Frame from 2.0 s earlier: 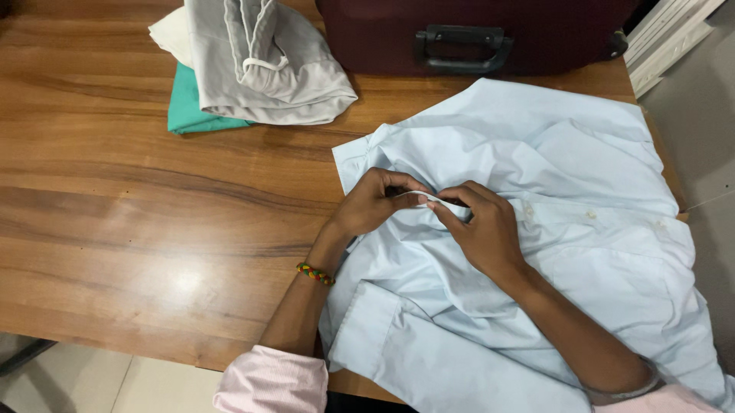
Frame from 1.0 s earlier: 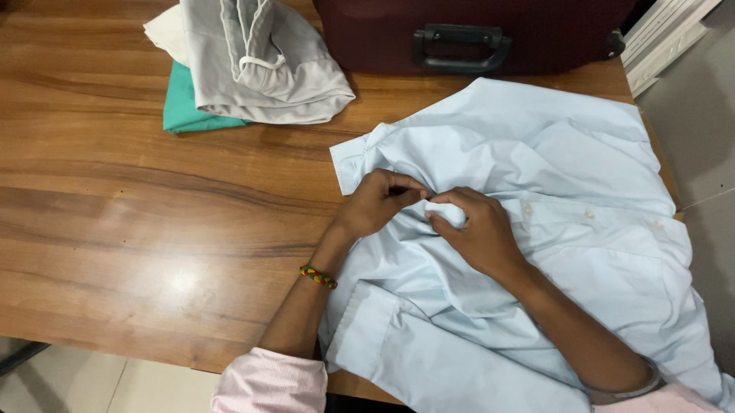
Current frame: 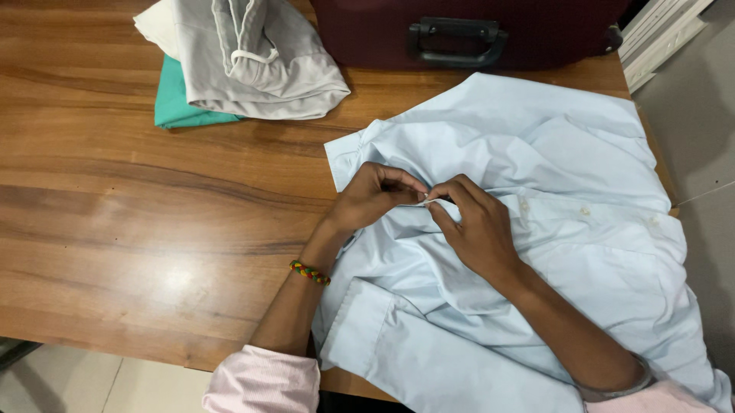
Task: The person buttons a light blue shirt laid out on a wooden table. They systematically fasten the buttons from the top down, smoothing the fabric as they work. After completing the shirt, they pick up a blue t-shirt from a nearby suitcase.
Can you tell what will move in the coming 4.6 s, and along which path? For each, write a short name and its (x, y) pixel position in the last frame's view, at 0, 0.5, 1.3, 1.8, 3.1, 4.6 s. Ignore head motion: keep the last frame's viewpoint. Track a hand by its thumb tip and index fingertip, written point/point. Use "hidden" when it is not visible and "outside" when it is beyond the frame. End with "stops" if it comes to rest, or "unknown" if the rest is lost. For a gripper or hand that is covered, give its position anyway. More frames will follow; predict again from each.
light blue button-up shirt: (558, 239) (559, 237) (560, 235) (562, 234) (570, 235) (374, 224)
left hand: (418, 199)/(424, 194) (420, 204)/(423, 195) (419, 208)/(425, 200) (429, 217)/(423, 205) (423, 213)/(430, 198) (136, 162)/(147, 155)
right hand: (432, 207)/(435, 198) (431, 202)/(432, 190) (433, 203)/(433, 201) (432, 200)/(434, 196) (438, 201)/(437, 195) (550, 240)/(548, 208)

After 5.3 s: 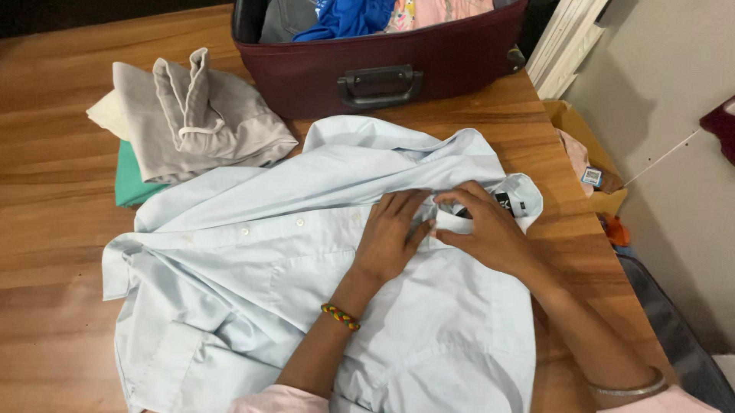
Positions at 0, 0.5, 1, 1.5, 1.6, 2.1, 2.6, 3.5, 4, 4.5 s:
left hand: (426, 224)/(426, 196) (428, 227)/(426, 209) (423, 225)/(423, 216) (418, 222)/(424, 217) (419, 224)/(425, 217) (421, 222)/(417, 218) (423, 221)/(423, 211) stops
right hand: (437, 235)/(436, 200) (444, 225)/(435, 192) (438, 229)/(437, 214) (438, 232)/(433, 226) (439, 232)/(434, 226) (433, 222)/(434, 213) (438, 218)/(443, 212) (436, 229)/(431, 205) (438, 229)/(436, 221) (430, 225)/(428, 211)

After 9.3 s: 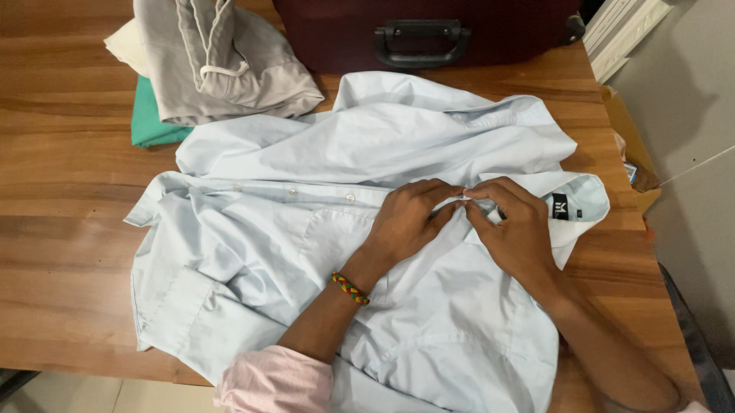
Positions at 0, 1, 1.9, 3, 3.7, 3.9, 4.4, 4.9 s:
right hand: (469, 205)/(470, 191) (509, 190)/(515, 186) (461, 209)/(464, 198) (468, 204)/(466, 194) (468, 207)/(470, 199) (462, 205)/(469, 195) (461, 210)/(477, 204) (468, 210)/(475, 198)

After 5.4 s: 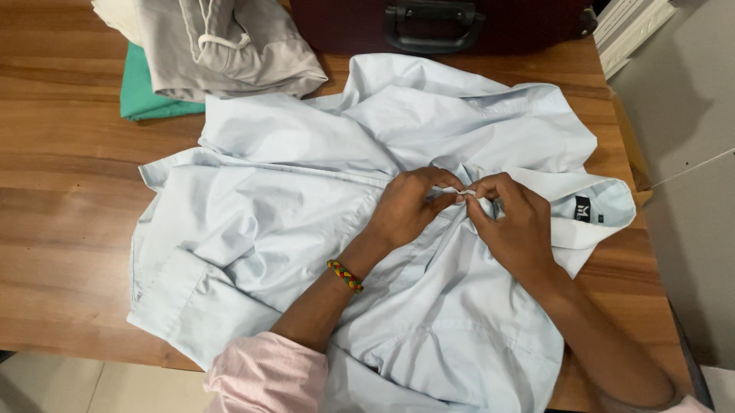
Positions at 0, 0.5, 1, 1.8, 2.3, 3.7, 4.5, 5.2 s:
right hand: (469, 196)/(482, 191) (464, 201)/(482, 186) (461, 198)/(478, 181) (473, 198)/(478, 184) (481, 198)/(472, 184) (468, 201)/(470, 187) (472, 197)/(476, 187) (468, 199)/(466, 184)

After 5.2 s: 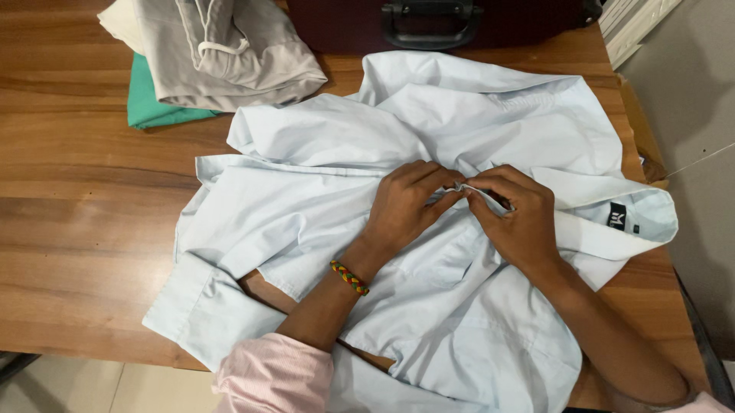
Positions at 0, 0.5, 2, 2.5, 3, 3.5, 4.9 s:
right hand: (469, 194)/(465, 179) (468, 192)/(466, 179) (471, 195)/(480, 185) (470, 196)/(473, 182) (471, 197)/(467, 188) stops

